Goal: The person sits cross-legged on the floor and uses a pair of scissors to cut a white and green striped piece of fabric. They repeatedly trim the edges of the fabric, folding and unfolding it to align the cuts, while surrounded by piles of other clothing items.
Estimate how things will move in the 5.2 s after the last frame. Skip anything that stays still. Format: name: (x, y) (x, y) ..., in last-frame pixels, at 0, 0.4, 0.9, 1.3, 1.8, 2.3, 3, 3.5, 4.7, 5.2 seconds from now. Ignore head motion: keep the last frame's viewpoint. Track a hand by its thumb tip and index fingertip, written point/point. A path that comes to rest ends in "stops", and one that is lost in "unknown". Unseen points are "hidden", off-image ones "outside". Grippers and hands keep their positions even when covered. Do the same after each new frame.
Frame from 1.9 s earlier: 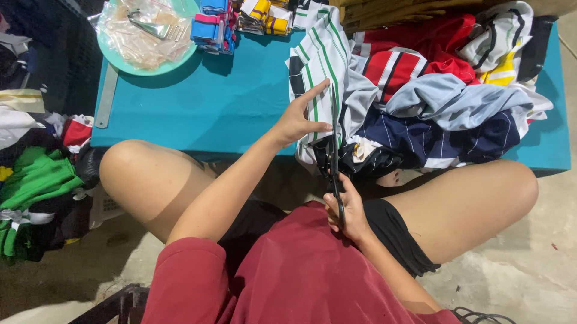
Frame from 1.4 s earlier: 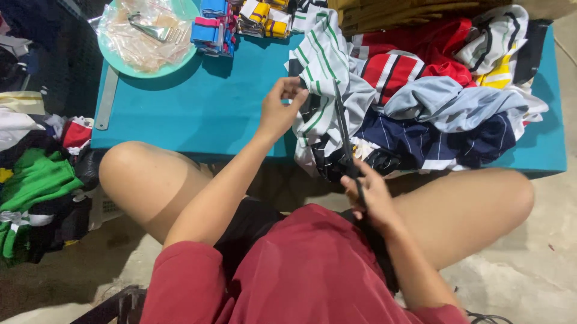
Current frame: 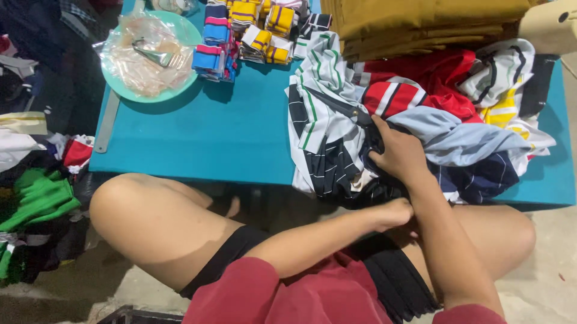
black tailor scissors: (361, 117) (366, 135) (382, 116) (362, 118) (360, 120) (355, 121) (361, 151) (367, 135) (372, 110) (366, 114)
white fabric with green stripes: (326, 92) (325, 91) (328, 93) (325, 93) (323, 93) (322, 91) (324, 92) (322, 101) (328, 108) (322, 104)
left hand: (428, 218)/(428, 226) (302, 81)/(299, 88) (301, 93)/(296, 89) (295, 91)/(295, 104) (294, 92)/(292, 106) (293, 93)/(294, 102) (293, 90)/(294, 94) (323, 135)/(321, 137) (307, 89)/(294, 98) (297, 103)/(300, 110)
right hand: (374, 155)/(376, 118) (374, 169)/(376, 135) (382, 149)/(389, 120) (374, 131)/(365, 121) (372, 127)/(363, 122) (366, 126)/(357, 124) (360, 195)/(374, 162) (339, 171)/(353, 156) (355, 141)/(380, 128) (353, 145)/(377, 130)

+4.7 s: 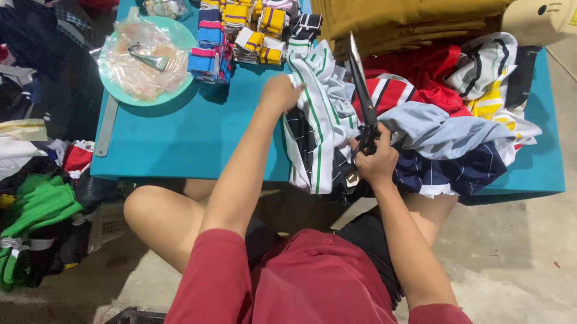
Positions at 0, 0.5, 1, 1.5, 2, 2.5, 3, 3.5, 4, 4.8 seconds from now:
black tailor scissors: (367, 108) (362, 112) (358, 117) (374, 129) (349, 160) (335, 181) (327, 184) (323, 179) stops
left hand: (304, 90)/(291, 99) (294, 104)/(298, 110) (298, 111)/(297, 114) (304, 118)/(302, 116) (294, 123)/(306, 114) (300, 110)/(307, 94) (304, 124)/(309, 92) (309, 130)/(303, 87) (319, 142)/(308, 91) (319, 145)/(306, 91)
right hand: (352, 139)/(375, 125) (350, 143)/(373, 127) (349, 146)/(371, 130) (364, 167)/(388, 147) (351, 193)/(334, 162) (359, 220)/(331, 193) (357, 225)/(324, 197) (352, 221)/(320, 193) (329, 223)/(315, 183) (321, 219)/(320, 187)

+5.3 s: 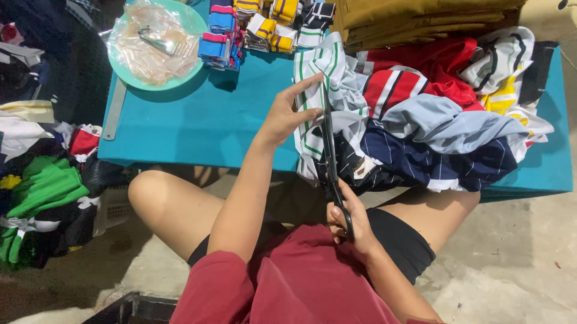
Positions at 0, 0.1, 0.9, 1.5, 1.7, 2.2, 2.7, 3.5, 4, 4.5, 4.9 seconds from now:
white fabric with green stripes: (331, 95) (331, 95) (331, 99) (332, 101) (330, 104) stops
left hand: (324, 111)/(321, 73) (325, 118)/(320, 73) (332, 132)/(322, 76) (323, 113)/(319, 75) (332, 128)/(322, 76) (332, 131)/(320, 78) (325, 122)/(320, 75) (326, 122)/(322, 77) (331, 135)/(327, 79) stops

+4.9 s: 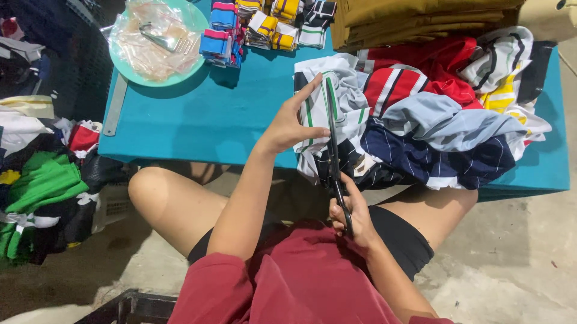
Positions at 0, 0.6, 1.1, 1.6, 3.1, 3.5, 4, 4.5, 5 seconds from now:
black tailor scissors: (334, 159) (331, 162) (459, 142) (377, 102) (358, 95) (342, 98) (408, 81) (371, 88) (368, 90)
white fabric with green stripes: (331, 103) (332, 103) (323, 104) (324, 104) (321, 109) (322, 104) (334, 87) (326, 94) (324, 91)
light blue cloth: (450, 122) (450, 122) (462, 115) (448, 126) stops
left hand: (333, 135)/(322, 74) (315, 99)/(320, 81) (294, 110)/(303, 103) (273, 119)/(290, 108) (306, 92)/(298, 86) (318, 80)/(308, 83) (345, 93)/(319, 98) (304, 122)/(319, 104) (297, 83)/(291, 79)
right hand: (332, 205)/(335, 174) (330, 208)/(339, 177) (428, 172)/(467, 151) (368, 140)/(383, 106) (348, 134)/(362, 98) (342, 133)/(349, 101) (380, 107)/(413, 85) (376, 128)/(387, 94) (371, 127)/(384, 95)

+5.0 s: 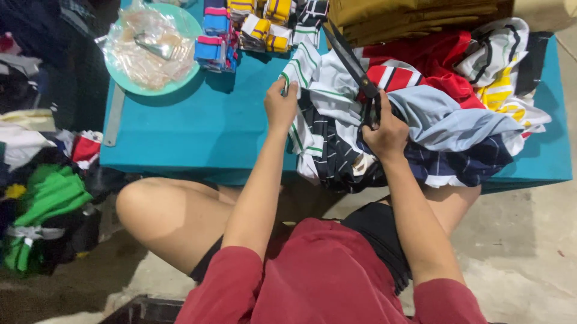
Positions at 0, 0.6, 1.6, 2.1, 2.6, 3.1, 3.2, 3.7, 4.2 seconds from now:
black tailor scissors: (366, 86) (365, 87) (363, 101) (315, 141) (317, 161) (307, 142) (305, 140) stops
white fabric with green stripes: (322, 88) (320, 87) (317, 101) (314, 101) (319, 101) (319, 102) (317, 101) stops
left hand: (294, 82)/(288, 78) (295, 97)/(310, 85) (283, 120)/(304, 99) (274, 100)/(285, 80) (283, 95)/(282, 72) (297, 109)/(287, 71) (296, 109)/(285, 71) (293, 111)/(278, 69) (293, 112)/(278, 69)
right hand: (371, 123)/(382, 90) (372, 121)/(380, 89) (353, 132)/(361, 104) (335, 179)/(308, 151) (340, 195)/(316, 178) (319, 176)/(305, 160) (316, 176)/(302, 158) (308, 182)/(298, 158) (303, 181)/(298, 161)

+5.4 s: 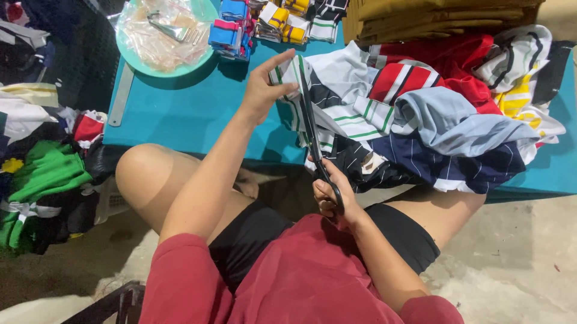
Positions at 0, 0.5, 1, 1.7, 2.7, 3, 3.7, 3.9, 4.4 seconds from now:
left hand: (299, 84)/(294, 54) (308, 101)/(298, 53) (310, 105)/(300, 52) (311, 100)/(301, 53) (307, 94)/(300, 56) (312, 103)/(303, 54) (302, 91)/(302, 59) (310, 101)/(301, 54) (312, 106)/(299, 54)
right hand: (317, 180)/(308, 159) (315, 178)/(309, 155) (311, 178)/(309, 160) (313, 179)/(310, 159) (311, 177)/(308, 160) (311, 176)/(309, 157) (308, 179)/(308, 159) (308, 175)/(308, 157) (307, 173)/(308, 154)

